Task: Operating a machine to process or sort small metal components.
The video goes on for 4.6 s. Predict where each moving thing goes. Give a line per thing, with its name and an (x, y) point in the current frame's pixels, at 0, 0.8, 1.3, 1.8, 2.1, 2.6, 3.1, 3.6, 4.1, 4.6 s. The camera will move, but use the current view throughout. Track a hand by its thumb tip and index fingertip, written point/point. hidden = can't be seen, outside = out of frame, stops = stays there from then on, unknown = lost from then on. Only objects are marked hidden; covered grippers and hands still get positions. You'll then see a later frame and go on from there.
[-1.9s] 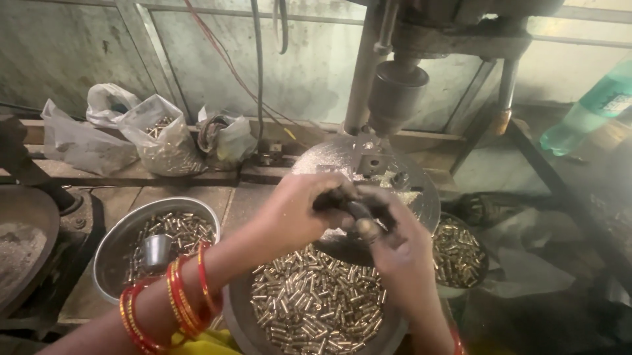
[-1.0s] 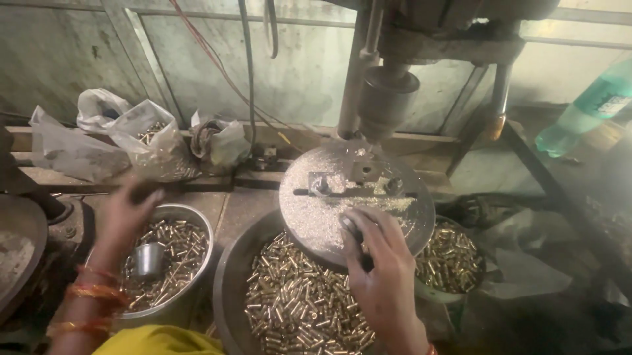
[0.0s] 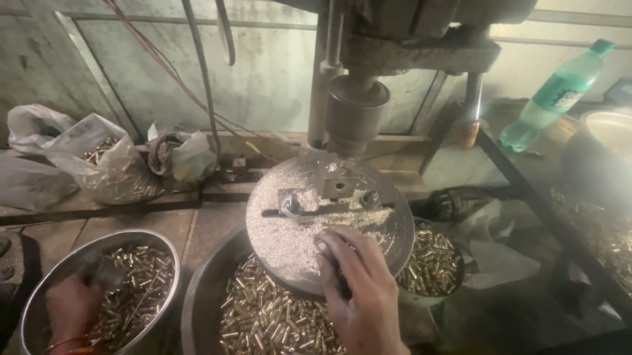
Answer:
round dark metal holder: (333, 264) (328, 261) (332, 257) (325, 256) (327, 260) (325, 273) (321, 255) (305, 215) (330, 230) (339, 238)
small steel cup: (103, 271) hidden hidden hidden hidden (195, 264) stops
small brass pin: hidden hidden hidden hidden hidden hidden hidden hidden (412, 230) (373, 236)
left hand: (105, 287)/(93, 285) (201, 259)/(209, 257) (209, 248)/(211, 252) (209, 246)/(206, 247) (218, 243)/(214, 232) (318, 303)/(332, 256) (322, 252)/(331, 250) (307, 216)/(313, 204) (333, 237)/(340, 223) (343, 237)/(351, 237)
right hand: (318, 259)/(322, 234) (317, 258)/(320, 236) (322, 256)/(326, 234) (316, 254)/(319, 230) (314, 260)/(316, 238) (323, 285)/(333, 260) (414, 254)/(424, 233) (406, 260)/(405, 251) (425, 239)/(421, 230) (384, 245)/(395, 232)

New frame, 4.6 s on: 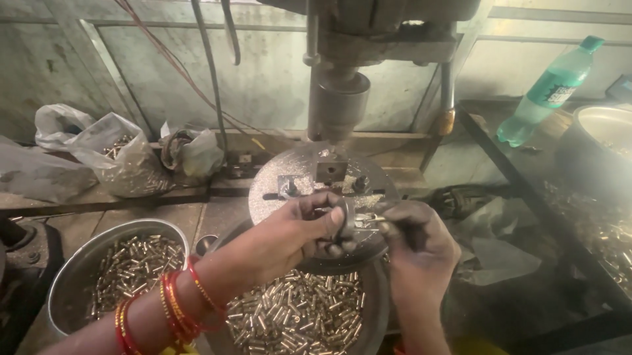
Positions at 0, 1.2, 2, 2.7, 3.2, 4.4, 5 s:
round dark metal holder: (338, 219) (329, 183) (320, 184) (334, 187) (311, 192) (321, 185) (327, 202)
left hand: (341, 217)/(348, 219) (324, 182)/(303, 131) (331, 183)/(316, 137) (337, 195)/(340, 176) (312, 202)/(322, 178) (315, 189)/(292, 136) (317, 206)/(306, 149)
right hand: (380, 227)/(389, 214) (424, 149)/(474, 116) (435, 86)/(425, 93) (412, 230)/(404, 224) (425, 203)/(423, 195) (389, 184)/(410, 163) (402, 49)/(413, 45)

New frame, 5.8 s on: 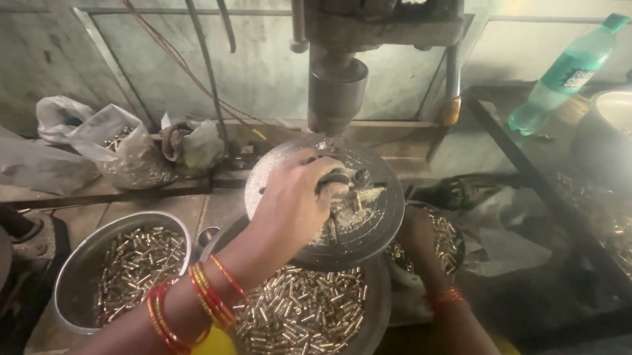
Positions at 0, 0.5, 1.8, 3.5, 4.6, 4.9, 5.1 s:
round dark metal holder: (334, 181) (310, 181) (299, 170) (331, 179) (300, 185) (307, 180) (328, 186)
small brass pin: hidden hidden hidden hidden hidden (396, 184) (361, 185)
left hand: (336, 188)/(338, 167) (314, 196)/(323, 170) (297, 180)/(300, 151) (319, 180)/(307, 131) (307, 196)/(308, 170) (308, 189)/(321, 168) (328, 192)/(341, 171)
right hand: (392, 222)/(393, 220) (432, 190)/(431, 185) (326, 161)/(335, 165) (416, 18)/(422, 18) (405, 204)/(401, 204) (400, 190)/(401, 177) (372, 194)/(367, 180)

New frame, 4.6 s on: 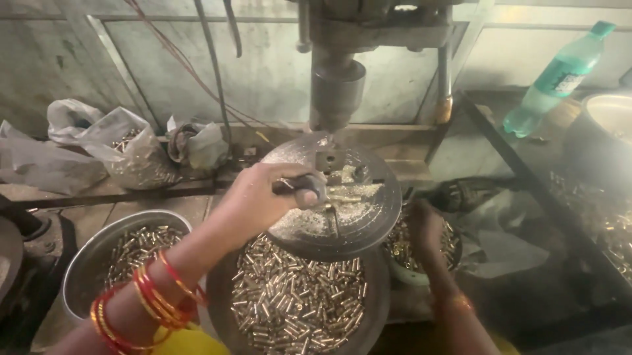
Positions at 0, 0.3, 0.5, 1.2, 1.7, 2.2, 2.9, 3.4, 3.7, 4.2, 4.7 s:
round dark metal holder: (309, 188) (316, 184) (337, 189) (322, 183) (328, 169) (336, 189) (333, 173) (304, 189) (307, 197) (336, 194) (330, 188)
small brass pin: hidden (401, 188) (368, 189) hidden hidden hidden hidden hidden hidden hidden hidden
small brass pin: hidden hidden hidden hidden hidden hidden hidden hidden hidden (379, 191) (354, 190)
left hand: (316, 199)/(317, 174) (317, 192)/(329, 172) (336, 195)/(349, 176) (319, 187)/(323, 165) (322, 171)/(300, 120) (329, 188)/(309, 140) (335, 179)/(337, 160) (312, 200)/(313, 178) (312, 208)/(316, 189) (337, 199)/(347, 181) (326, 182)/(338, 187)
right hand: (409, 209)/(405, 208) (405, 195)/(407, 182) (379, 198)/(373, 184) (366, 189)/(365, 174) (420, 94)/(446, 69) (439, 20)/(438, 22) (388, 227)/(383, 223) (400, 219)/(398, 214) (393, 228)/(399, 225) (390, 199)/(389, 183) (363, 195)/(365, 173)

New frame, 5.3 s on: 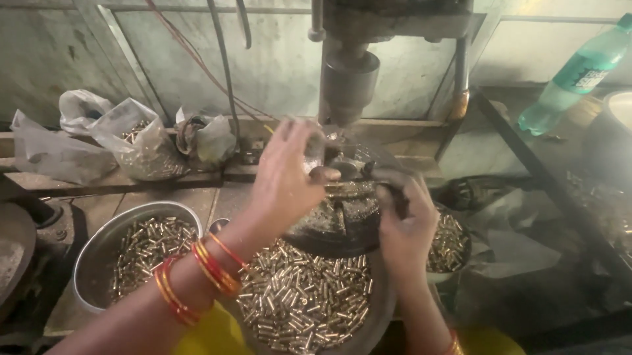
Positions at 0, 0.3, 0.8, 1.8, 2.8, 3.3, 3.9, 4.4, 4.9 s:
round dark metal holder: (340, 171) (338, 171) (340, 175) (341, 179) (346, 186) (342, 186) (333, 172) (343, 168) (352, 198)
left hand: (330, 172)/(324, 142) (336, 175)/(315, 122) (334, 179)/(310, 135) (346, 184)/(351, 173) (344, 189)/(358, 169) (342, 190)/(358, 170) (329, 180)/(332, 157) (338, 170)/(314, 113) (342, 200)/(323, 148)
right hand: (384, 189)/(384, 173) (441, 76)/(463, 51) (437, 42)/(444, 34) (422, 234)/(420, 226) (391, 188)/(393, 175) (383, 191)/(385, 180) (381, 187)/(380, 170) (444, 110)/(506, 73) (451, 32)/(454, 25)

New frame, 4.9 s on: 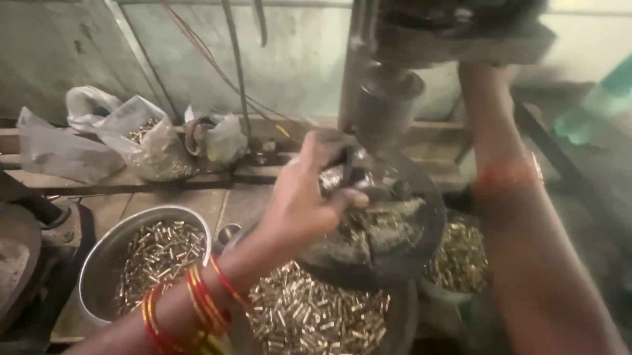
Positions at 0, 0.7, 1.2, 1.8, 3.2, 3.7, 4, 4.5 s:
round dark metal holder: (368, 194) (355, 175) (321, 199) (341, 187) (355, 181) (352, 183) (352, 185) (350, 176)
left hand: (358, 196)/(340, 142) (359, 182)/(367, 163) (328, 207)/(330, 179) (343, 194)/(349, 171) (348, 187)/(341, 148) (348, 184)/(328, 125) (347, 188)/(328, 134) (351, 184)/(355, 159)
right hand: (477, 24)/(480, 17) (439, 212)/(445, 193) (424, 252)/(419, 238) (454, 212)/(456, 200) (393, 210)/(392, 194) (450, 42)/(453, 28) (460, 24)/(468, 12) (420, 226)/(415, 224)

